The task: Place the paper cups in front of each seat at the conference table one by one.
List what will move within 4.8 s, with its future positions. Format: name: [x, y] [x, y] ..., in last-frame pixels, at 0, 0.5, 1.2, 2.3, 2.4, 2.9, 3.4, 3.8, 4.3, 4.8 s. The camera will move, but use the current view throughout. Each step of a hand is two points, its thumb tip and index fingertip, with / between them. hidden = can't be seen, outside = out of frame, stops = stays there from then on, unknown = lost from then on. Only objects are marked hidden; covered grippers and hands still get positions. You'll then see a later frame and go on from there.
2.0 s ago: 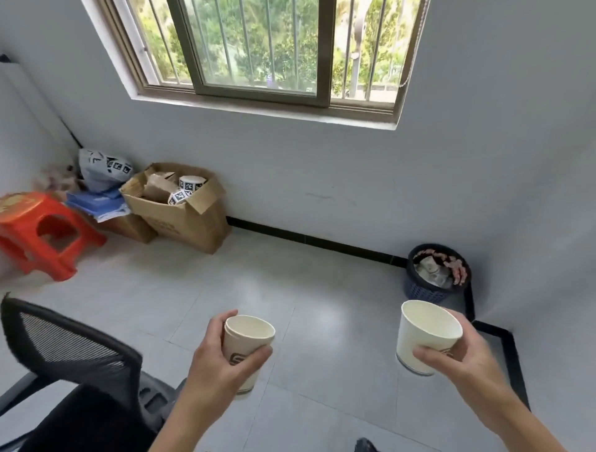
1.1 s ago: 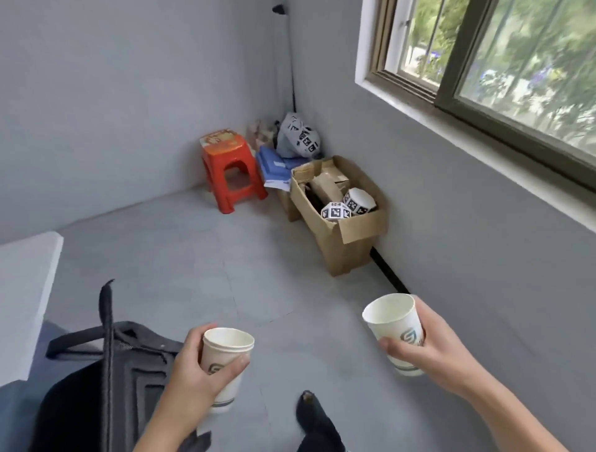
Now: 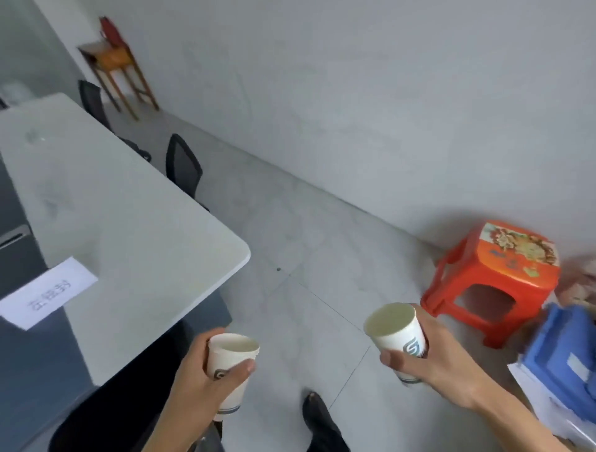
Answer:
white paper cup: [399, 339] [295, 200] [156, 180] [93, 246] stops
white paper cup: hidden hidden hidden hidden hidden [213, 152] [228, 117] [207, 74] [206, 64] [150, 70]
white paper cup: [230, 371] [195, 219] [113, 236] [82, 230] [96, 214] [208, 156] [219, 129] [202, 95] [170, 83] [130, 99]
left hand: [254, 373]/[234, 332] [209, 211]/[188, 203] [123, 224]/[91, 233] [96, 220]/[75, 231] [112, 207]/[89, 212] [225, 156]/[205, 148] [232, 129]/[221, 122] [211, 95]/[204, 91] [176, 77]/[166, 83] [133, 94]/[119, 99]
right hand: [383, 361]/[388, 327] [285, 206]/[287, 198] [143, 175]/[149, 186] [109, 221]/[107, 219] [118, 208]/[120, 208] [221, 161]/[221, 160] [235, 117]/[232, 119] [212, 77]/[210, 81] [206, 71]/[204, 70] [150, 73]/[150, 78]

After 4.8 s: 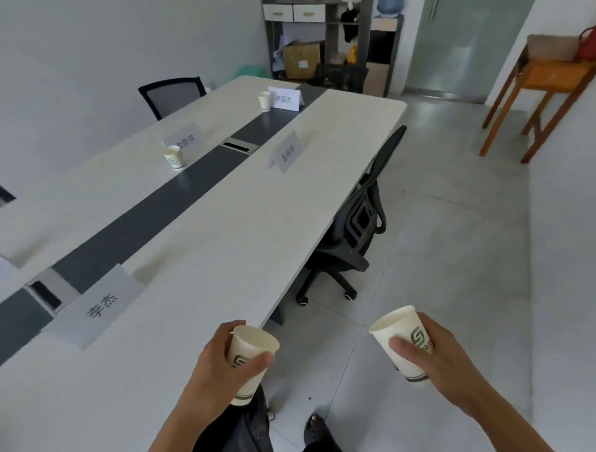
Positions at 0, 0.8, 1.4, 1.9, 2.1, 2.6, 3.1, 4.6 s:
white paper cup: [404, 343] [265, 202] [146, 232] [148, 247] [142, 249] stops
white paper cup: [249, 362] [202, 252] [122, 282] [114, 280] [116, 254] [219, 212] [351, 160] [444, 82]
left hand: [271, 358]/[250, 323] [215, 237]/[187, 246] [131, 264]/[106, 282] [122, 263]/[102, 278] [130, 242]/[106, 249] [234, 214]/[211, 195] [352, 178]/[342, 168] [394, 90]/[389, 91]
right hand: [393, 343]/[392, 332] [256, 197]/[259, 206] [145, 240]/[140, 225] [155, 254]/[147, 238] [165, 235]/[162, 231] [231, 209]/[231, 212] [359, 161]/[351, 162] [441, 80]/[436, 86]

